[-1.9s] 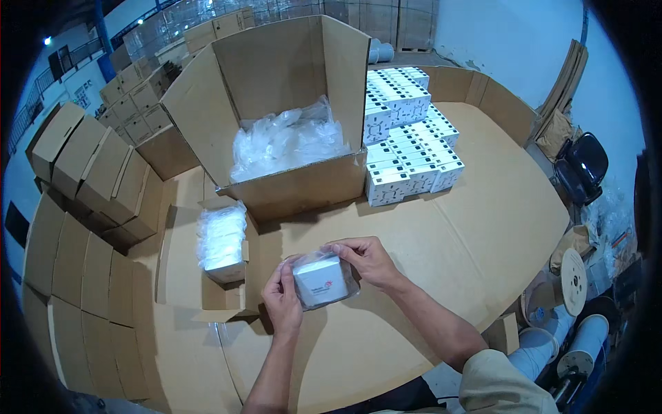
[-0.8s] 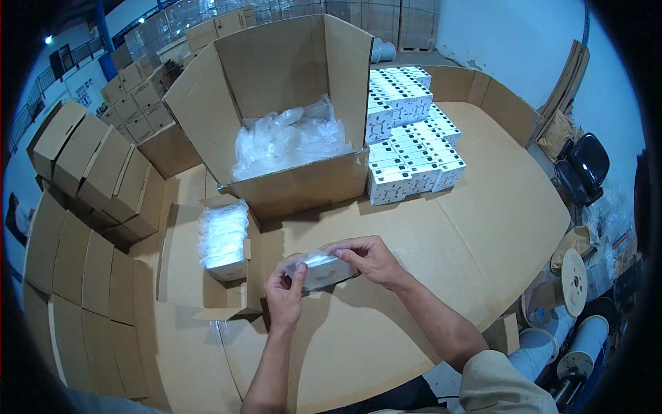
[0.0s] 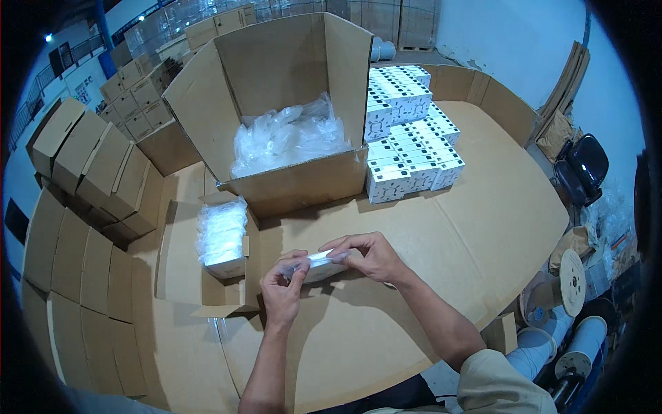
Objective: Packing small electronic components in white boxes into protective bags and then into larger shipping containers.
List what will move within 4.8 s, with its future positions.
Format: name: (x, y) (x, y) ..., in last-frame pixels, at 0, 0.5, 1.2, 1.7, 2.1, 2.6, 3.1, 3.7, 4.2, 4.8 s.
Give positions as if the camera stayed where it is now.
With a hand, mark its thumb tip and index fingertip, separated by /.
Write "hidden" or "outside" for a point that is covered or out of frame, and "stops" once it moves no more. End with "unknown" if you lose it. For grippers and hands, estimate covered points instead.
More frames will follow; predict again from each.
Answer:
white box in clear plastic bag: (322, 266) (322, 264) (323, 263) (323, 261) (325, 260) (320, 262) (315, 254) (221, 264) (219, 270) (221, 271)
left hand: (308, 266)/(306, 258) (301, 260)/(293, 261) (302, 260)/(292, 257) (317, 275)/(306, 271) (312, 265)/(305, 253) (318, 263)/(305, 247) (323, 308)/(298, 277) (323, 353)/(302, 329) stops
right hand: (335, 259)/(325, 253) (333, 252)/(340, 250) (337, 267)/(326, 248) (334, 264)/(328, 248) (336, 262)/(330, 247) (338, 261)/(333, 243) (338, 255)/(333, 242) (255, 260)/(249, 244) (243, 268)/(238, 255) (245, 268)/(241, 261)

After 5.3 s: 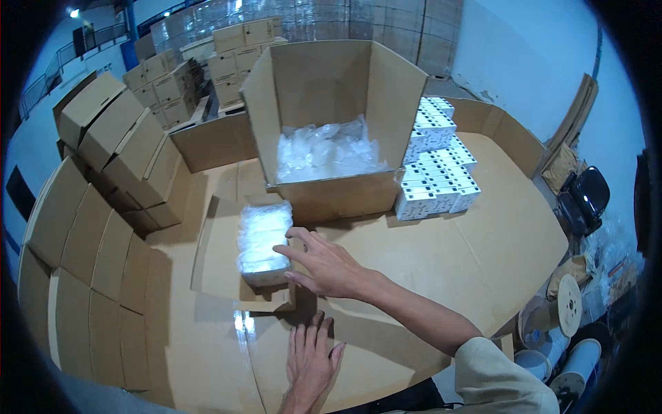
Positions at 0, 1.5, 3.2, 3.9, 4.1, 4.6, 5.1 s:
small white box with red logo: hidden (411, 148) (367, 251) (361, 237) (361, 247) stops
left hand: (342, 346)/(328, 321) (341, 279)/(335, 256) (328, 260)/(334, 255) (343, 258)/(332, 235) (340, 264)/(335, 245) (343, 268)/(337, 252) (324, 253)/(324, 225)
right hand: (290, 274)/(280, 249) (416, 152)/(420, 137) (381, 258)/(378, 243) (377, 251)/(380, 239) (375, 258)/(380, 239) (375, 264)/(376, 243) (389, 264)/(382, 236)

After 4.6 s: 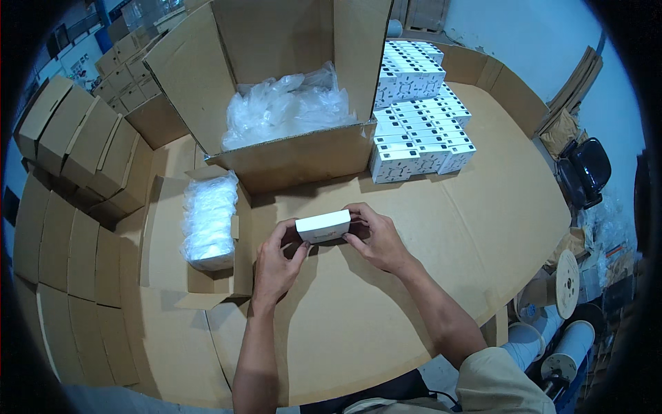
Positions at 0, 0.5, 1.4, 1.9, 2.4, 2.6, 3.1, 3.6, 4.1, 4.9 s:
clear plastic bag: hidden hidden hidden (309, 70) (317, 224) (328, 259) (323, 259) (313, 269) (324, 273) (323, 264)
left hand: (307, 243)/(300, 224) (273, 233)/(269, 200) (318, 119)/(322, 110) (298, 70)/(293, 64) (298, 227)/(297, 218) (318, 257)/(317, 251) (283, 250)/(288, 244) (276, 251)/(287, 250) (294, 256)/(296, 258) (265, 251)/(267, 251)
right hand: (347, 237)/(347, 212) (365, 235)/(355, 203) (364, 232)/(355, 208) (361, 234)/(353, 209) (358, 230)/(362, 192) (339, 257)/(339, 233) (350, 250)/(351, 245) (334, 275)/(340, 268) (356, 246)/(348, 242) (358, 247)/(353, 247)

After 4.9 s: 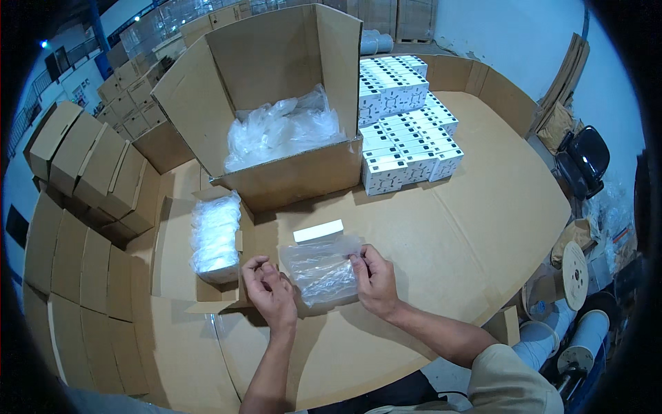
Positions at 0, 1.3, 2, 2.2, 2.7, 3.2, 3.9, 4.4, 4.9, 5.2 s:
clear plastic bag: (322, 272) (330, 274) (335, 274) (346, 265) (355, 255) (340, 274) (340, 276) (333, 279) (329, 281) (324, 285)
left hand: (267, 262)/(269, 262) (316, 270)/(305, 263) (313, 269)/(300, 258) (327, 280)/(317, 270) (321, 287)/(318, 285) (321, 278)/(317, 270) (328, 282)/(324, 277) (305, 273)/(301, 266) (284, 264)/(293, 266) (284, 264)/(289, 266)
right hand: (354, 255)/(349, 256) (345, 262)/(340, 251) (355, 252)/(356, 254) (367, 242)/(367, 243) (380, 234)/(379, 238) (363, 253)/(365, 250) (361, 256)/(363, 251) (356, 257)/(358, 255) (348, 259)/(346, 265) (352, 253)/(348, 261)

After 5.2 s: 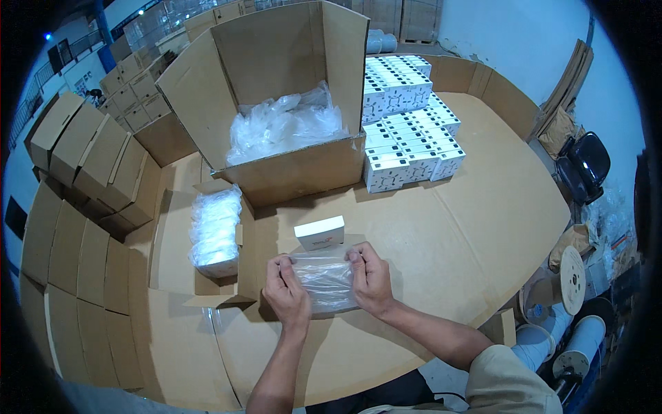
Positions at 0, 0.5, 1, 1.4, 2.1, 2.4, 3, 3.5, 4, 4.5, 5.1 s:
small white box with red logo: (320, 233) (320, 233) (320, 233) (320, 233) (320, 233) (320, 233) (320, 233) (320, 233) (320, 233) (322, 230) (332, 213)
clear plastic bag: (325, 282) (337, 283) (322, 282) (329, 277) (321, 276) (320, 276) (320, 278) (321, 282) (312, 267) (308, 266) (320, 271)
left hand: (285, 260)/(290, 263) (331, 275)/(311, 268) (284, 263)/(290, 264) (324, 276)/(317, 272) (319, 272)/(308, 266) (318, 273)/(307, 265) (319, 275)/(306, 267) (328, 287)/(314, 272) (320, 279)/(304, 267) (317, 276)/(300, 262) (328, 284)/(312, 266)
right hand: (353, 250)/(349, 259) (356, 243)/(348, 249) (346, 252)/(346, 261) (353, 242)/(349, 248) (334, 253)/(333, 239) (332, 257)/(331, 248) (331, 271)/(326, 262) (329, 274)/(327, 268) (354, 224)/(346, 204) (343, 236)/(334, 217) (354, 221)/(364, 210)

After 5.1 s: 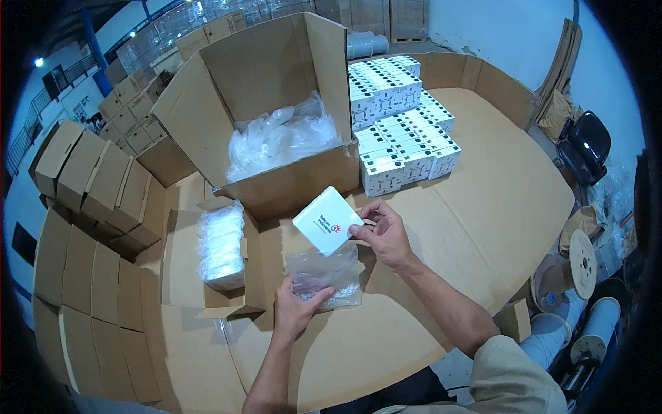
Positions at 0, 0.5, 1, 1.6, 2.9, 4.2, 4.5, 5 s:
small white box with red logo: (328, 220) (327, 242) (324, 255) (324, 270) (319, 276) (325, 260) stops
clear plastic bag: (325, 277) (326, 282) (327, 285) (328, 292) (317, 273) (322, 258) (323, 256) (319, 253)
left hand: (333, 290)/(316, 273) (331, 289)/(314, 273) (332, 290)/(314, 271) (316, 274)/(310, 268) (275, 264)/(278, 264) (310, 259)/(311, 251) (306, 257)/(308, 254) (302, 245)/(296, 245)
right hand: (353, 227)/(362, 215) (350, 235)/(356, 224) (343, 246)/(345, 233) (343, 259)/(343, 250) (336, 243)/(335, 242) (339, 250)/(333, 245) (338, 247)/(342, 249) (342, 239)/(345, 228)

